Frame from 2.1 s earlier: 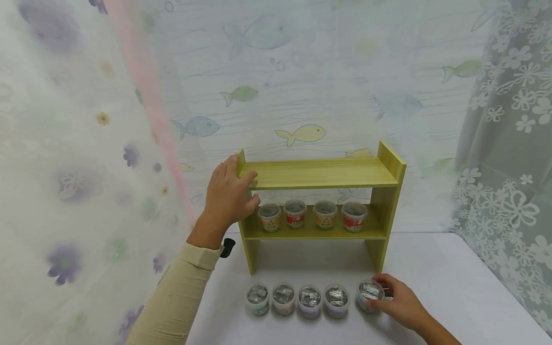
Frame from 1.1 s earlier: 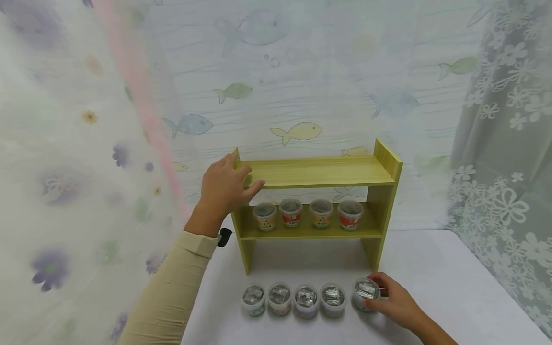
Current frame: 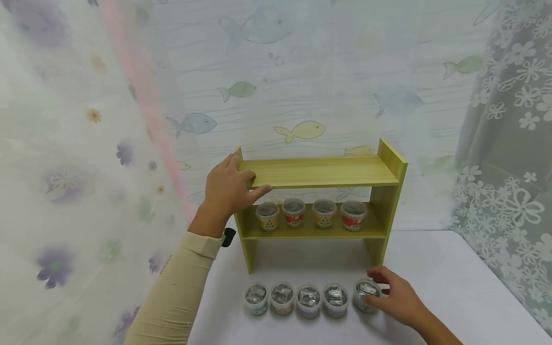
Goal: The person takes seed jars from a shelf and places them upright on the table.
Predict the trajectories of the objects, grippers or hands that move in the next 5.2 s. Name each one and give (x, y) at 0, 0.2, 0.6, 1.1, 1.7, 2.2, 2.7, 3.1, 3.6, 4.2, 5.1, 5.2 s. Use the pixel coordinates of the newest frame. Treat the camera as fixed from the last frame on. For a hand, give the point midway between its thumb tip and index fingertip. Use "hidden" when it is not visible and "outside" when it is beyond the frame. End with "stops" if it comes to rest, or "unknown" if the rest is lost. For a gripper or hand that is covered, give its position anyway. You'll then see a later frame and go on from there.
red-label seed jar: (353, 215) (353, 215) (353, 215) (353, 215) (353, 215) (353, 214) (352, 216) (352, 217) (353, 222) (352, 226) (334, 245) (330, 250)
right hand: (361, 282) (359, 269) (359, 251) (360, 234) (355, 212) (352, 210) (352, 208) (348, 208) (350, 214) (347, 220) (329, 242) (325, 246)

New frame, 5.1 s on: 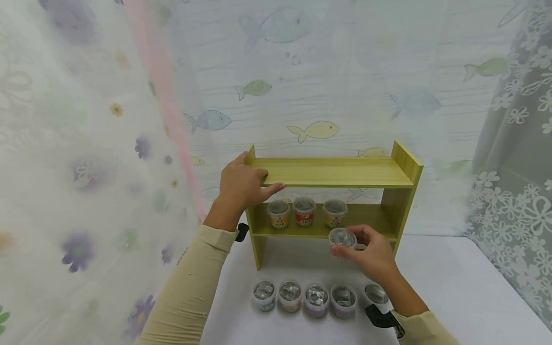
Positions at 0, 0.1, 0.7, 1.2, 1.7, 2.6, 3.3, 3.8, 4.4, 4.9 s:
red-label seed jar: (342, 242) (338, 247) (315, 267) (289, 290) (268, 309) (261, 317) stops
right hand: (337, 239) (333, 243) (309, 263) (282, 285) (263, 306) (255, 315) (254, 312) (257, 313) (263, 297) (278, 275)

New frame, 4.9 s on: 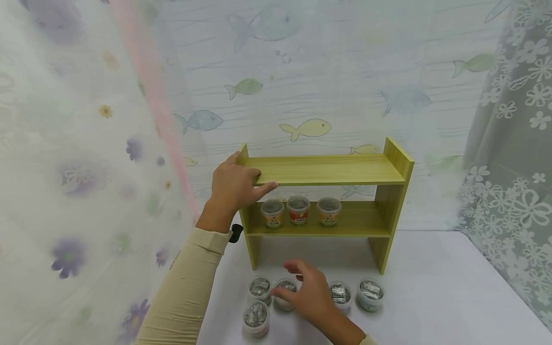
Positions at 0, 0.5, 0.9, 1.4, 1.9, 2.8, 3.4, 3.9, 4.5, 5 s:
yellow-label seed jar: (329, 211) (329, 211) (329, 211) (329, 211) (329, 211) (329, 211) (330, 213) (330, 214) (329, 216) (332, 223)
right hand: (274, 277) (287, 263) (300, 250) (317, 236) (326, 225) (328, 205) (326, 206) (323, 203) (323, 207) (325, 214)

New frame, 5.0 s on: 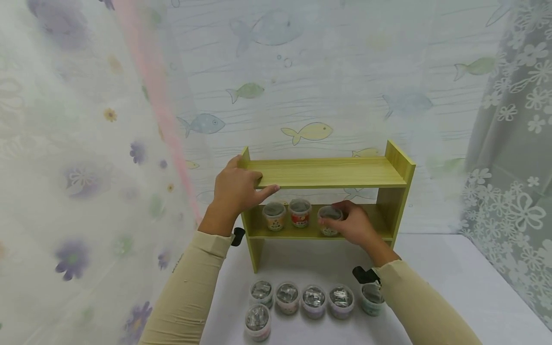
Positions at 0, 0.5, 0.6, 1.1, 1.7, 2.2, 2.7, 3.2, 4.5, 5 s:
yellow-label seed jar: (329, 220) (329, 223) (329, 223) (325, 220) (321, 227) (313, 233) (306, 243) (300, 256) (286, 284) (282, 300)
left hand: (265, 187) (266, 186) (265, 186) (265, 181) stops
right hand: (324, 212) (322, 216) (321, 217) (318, 216) (315, 222) (306, 229) (300, 240) (294, 253) (279, 284) (273, 299)

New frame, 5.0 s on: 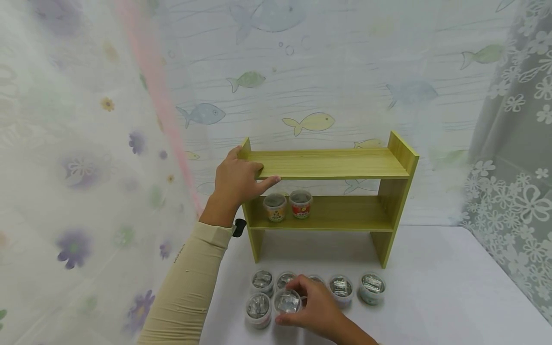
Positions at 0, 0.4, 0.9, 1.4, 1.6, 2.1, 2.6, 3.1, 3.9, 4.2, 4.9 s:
yellow-label seed jar: (288, 306) (287, 312) (287, 315) stops
right hand: (279, 304) (278, 310) (277, 313) (275, 315) (276, 316) (277, 314) (278, 312) (279, 313) (290, 282) (294, 269) (304, 229)

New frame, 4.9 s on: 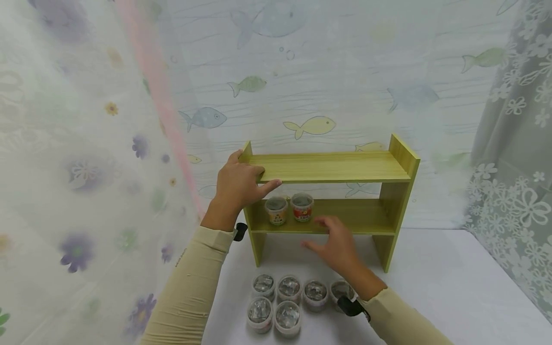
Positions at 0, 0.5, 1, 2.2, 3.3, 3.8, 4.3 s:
red-label seed jar: (302, 207) (302, 207) (302, 207) (305, 214) (306, 218) (309, 222) (312, 227)
right hand: (305, 232) (306, 217) (304, 207) (304, 208) (300, 210) (302, 214) (305, 218)

